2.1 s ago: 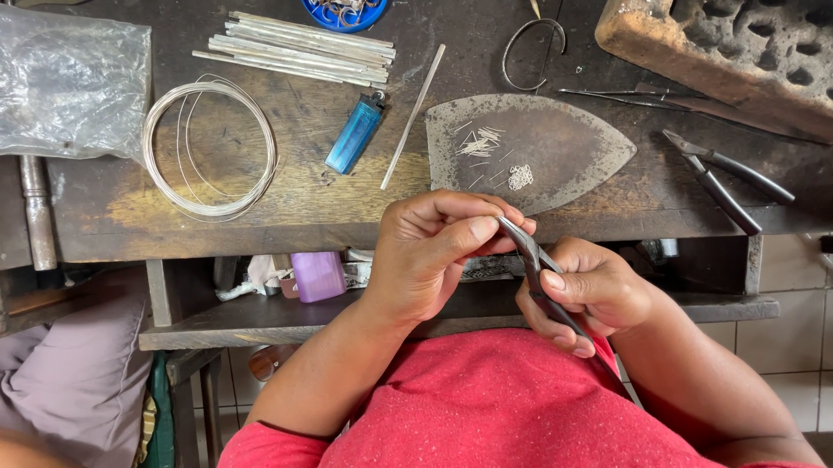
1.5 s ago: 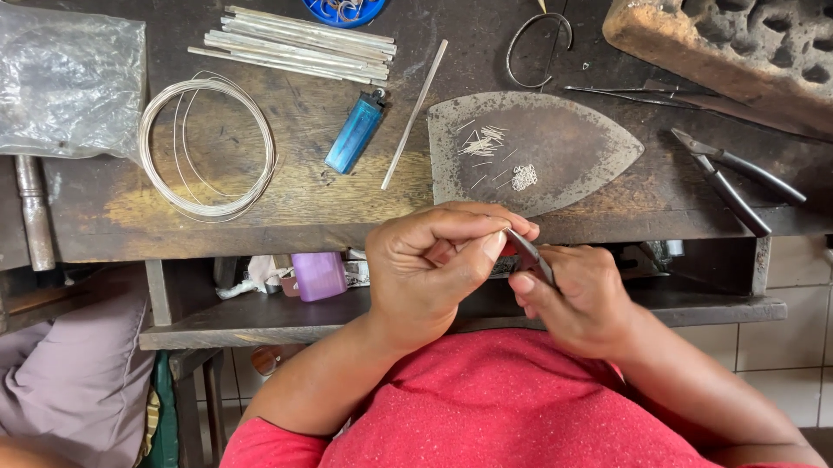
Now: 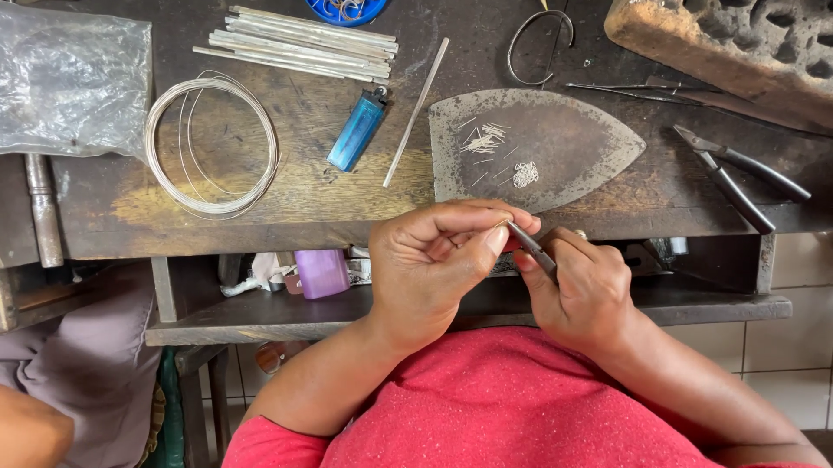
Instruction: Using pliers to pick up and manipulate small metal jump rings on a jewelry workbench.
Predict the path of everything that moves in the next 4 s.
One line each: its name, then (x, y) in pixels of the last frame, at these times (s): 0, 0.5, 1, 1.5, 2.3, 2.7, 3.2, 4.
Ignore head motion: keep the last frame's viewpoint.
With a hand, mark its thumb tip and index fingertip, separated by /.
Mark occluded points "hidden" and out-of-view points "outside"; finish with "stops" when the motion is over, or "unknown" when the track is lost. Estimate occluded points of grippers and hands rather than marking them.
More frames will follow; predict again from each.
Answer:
dark metal needle-nose pliers: (541, 257) (541, 256) (542, 255) (538, 256) (547, 285) (545, 285) (541, 274) (525, 259)
short thin silver wire piece: (505, 222) (499, 222) (499, 220) (496, 218) (505, 256) (504, 257) (497, 241) (485, 224)
left hand: (504, 235)/(506, 229) (494, 229)/(502, 223) (494, 230)/(503, 223) (497, 230)/(497, 220) (498, 263)/(501, 258) (501, 262)/(505, 258) (493, 243)/(495, 242) (484, 237)/(483, 232)
right hand: (525, 255)/(545, 268) (528, 249)/(561, 276) (525, 255)/(564, 279) (520, 254)/(558, 283) (546, 312)/(565, 347) (542, 308)/(565, 340) (529, 291)/(536, 321) (509, 278)/(530, 300)

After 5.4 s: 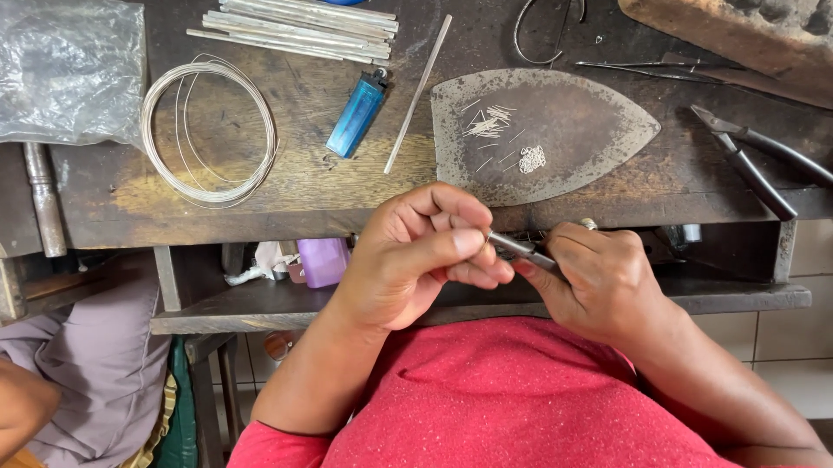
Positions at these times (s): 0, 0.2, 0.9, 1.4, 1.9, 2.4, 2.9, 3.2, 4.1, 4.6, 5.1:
dark metal needle-nose pliers: (536, 257) (538, 247) (527, 247) (527, 250) (537, 268) (538, 274) stops
short thin silver wire piece: (488, 235) (487, 223) (479, 215) (480, 214) (493, 229) (493, 236) (493, 236) (494, 236) (494, 236) (496, 246) (495, 244)
left hand: (474, 240)/(484, 221) (483, 237)/(490, 211) (478, 227)/(485, 215) (477, 225)/(486, 215) (476, 239)/(479, 233) (483, 245)/(487, 243) (483, 245)/(489, 244) (483, 244)/(488, 245) (485, 243)/(490, 245) (488, 253)/(487, 251) (489, 251)/(489, 250)
right hand: (521, 261)/(564, 275) (524, 242)/(567, 271) (518, 237)/(560, 274) (520, 234)/(558, 274) (533, 293)/(548, 338) (544, 296)/(566, 344) (547, 296)/(578, 340) (548, 296)/(578, 337) (539, 296)/(572, 331) (526, 300)/(538, 333) (528, 304)/(546, 342)

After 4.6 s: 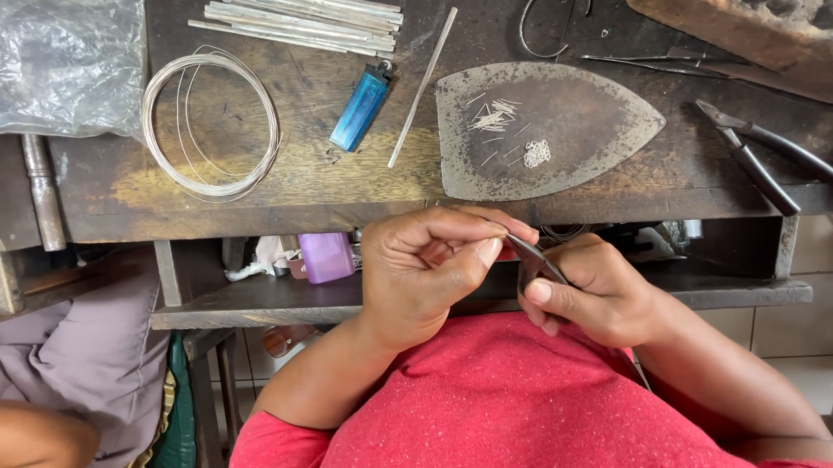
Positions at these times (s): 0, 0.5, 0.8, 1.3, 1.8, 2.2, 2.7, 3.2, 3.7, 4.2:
dark metal needle-nose pliers: (541, 265) (541, 267) (545, 272) (547, 273) (542, 262) (541, 258) (550, 268) (555, 289) (555, 296) (554, 296)
short thin silver wire piece: (504, 237) (503, 235) (504, 237) (507, 238) (502, 231) (502, 228) (503, 241) (511, 268) stops
left hand: (496, 243)/(496, 241) (496, 241)/(498, 239) (501, 245)/(497, 241) (501, 244)/(498, 243) (501, 239)/(503, 237) (496, 238)/(505, 232) (496, 254)/(505, 252) (514, 289)/(518, 292) (507, 300)/(514, 299) (507, 297)/(516, 296)
right hand: (533, 291)/(544, 325) (536, 294)/(553, 333) (546, 299)/(570, 340) (550, 299)/(582, 336) (526, 268)/(536, 263) (526, 254)/(550, 272) (534, 264)/(574, 290) (542, 287)/(587, 313) (543, 292)/(583, 323) (543, 291)/(582, 328)

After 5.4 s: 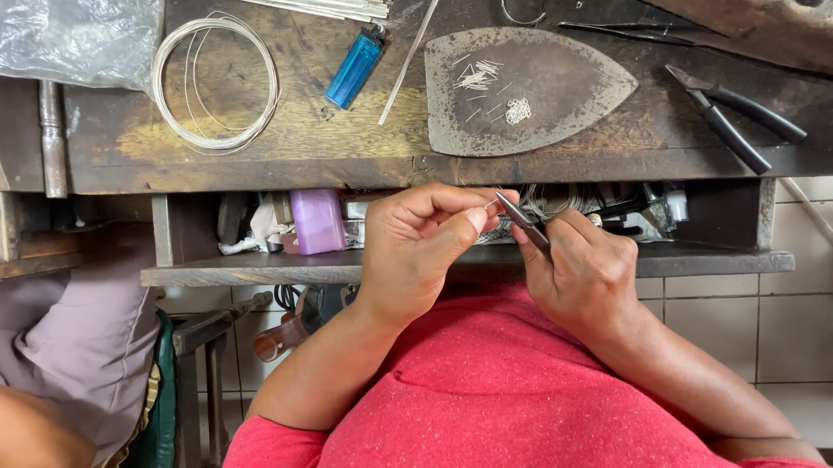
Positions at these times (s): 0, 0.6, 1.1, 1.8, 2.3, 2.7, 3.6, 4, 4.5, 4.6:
dark metal needle-nose pliers: (534, 233) (532, 229) (534, 228) (531, 234) (537, 230) (526, 235) (524, 238) (526, 236) (525, 265) (525, 266)
short thin silver wire piece: (491, 203) (488, 197) (492, 196) (487, 197) (494, 188) (483, 198) (484, 196) (485, 197) (484, 232) (484, 235)
left hand: (484, 215)/(493, 215) (482, 206)/(492, 202) (488, 210)/(489, 186) (483, 200)/(488, 202) (475, 206)/(478, 203) (480, 206)/(481, 206) (480, 199)/(480, 197) (481, 206)/(483, 201) (476, 234)/(477, 232) (476, 238)/(476, 235)
right hand: (521, 227)/(558, 263) (521, 220)/(558, 261) (522, 225)/(557, 261) (515, 234)/(556, 260) (520, 240)/(552, 261) (510, 245)/(542, 264) (510, 244)/(532, 260) (509, 249)/(536, 268) (523, 286)/(540, 326) (521, 286)/(539, 325)

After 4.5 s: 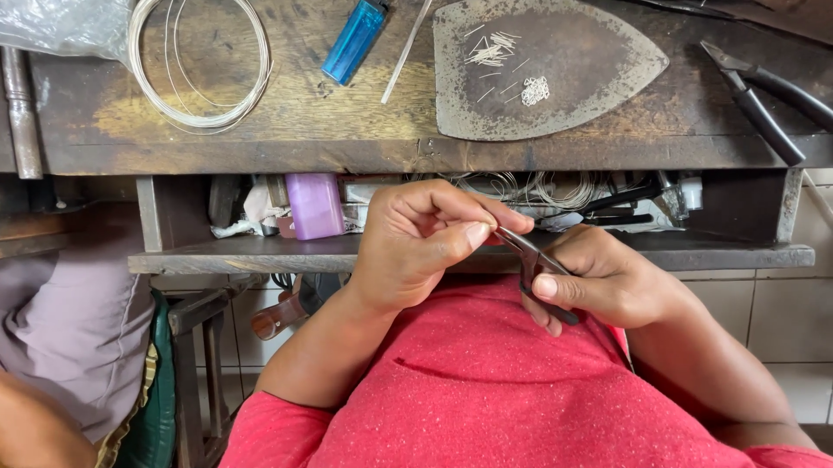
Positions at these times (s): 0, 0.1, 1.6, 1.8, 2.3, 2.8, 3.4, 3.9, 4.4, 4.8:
dark metal needle-nose pliers: (538, 263) (537, 264) (530, 225) stops
short thin silver wire piece: (495, 227) (494, 230) (482, 192) (485, 193) (478, 195) (480, 188) (486, 180) stops
left hand: (487, 230)/(488, 228) (487, 234)/(487, 232) (478, 201)/(480, 205) (477, 206)/(481, 202) (472, 203)/(480, 204) (470, 195)/(477, 192) (482, 186)/(481, 182) (474, 195)/(488, 185) stops
right hand: (536, 288)/(550, 326) (534, 288)/(548, 325) (510, 230)/(554, 250) (512, 227)/(555, 253) (512, 220)/(555, 249) (514, 224)/(555, 250) (512, 231)/(551, 254) (517, 220)/(559, 248) stops

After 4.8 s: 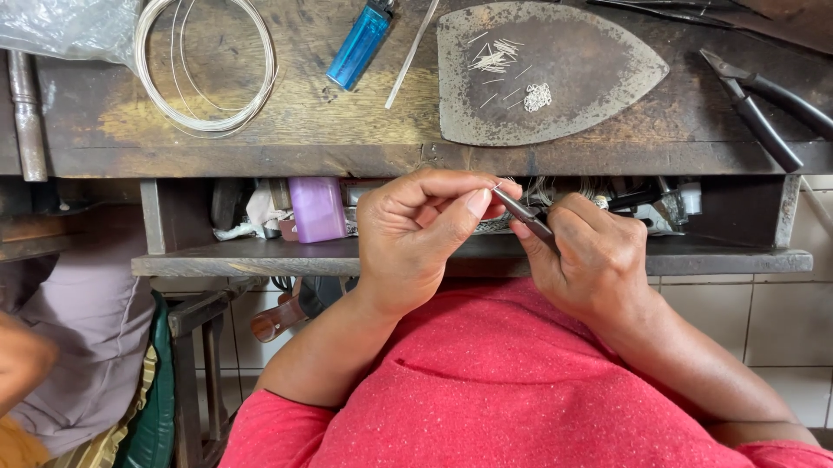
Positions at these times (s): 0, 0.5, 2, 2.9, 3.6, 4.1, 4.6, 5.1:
dark metal needle-nose pliers: (538, 227) (540, 237) (566, 309) (561, 302) (561, 319) (555, 337) (547, 289) (549, 245)
short thin silver wire piece: (495, 187) (504, 205) (550, 314) (544, 303) (546, 324) (541, 346) (509, 261) (511, 197)
left hand: (480, 196)/(494, 191) (496, 215)/(501, 206) (540, 330)/(546, 319) (541, 316)/(536, 312) (544, 337)/(543, 313) (540, 358)/(541, 326) (503, 272)/(521, 256) (473, 201)/(499, 191)
right hand: (521, 219)/(563, 251) (520, 238)/(556, 258) (547, 294)/(566, 294) (543, 285)/(560, 289) (543, 319)/(566, 304) (536, 333)/(558, 317) (528, 316)/(555, 336) (536, 268)/(558, 309)

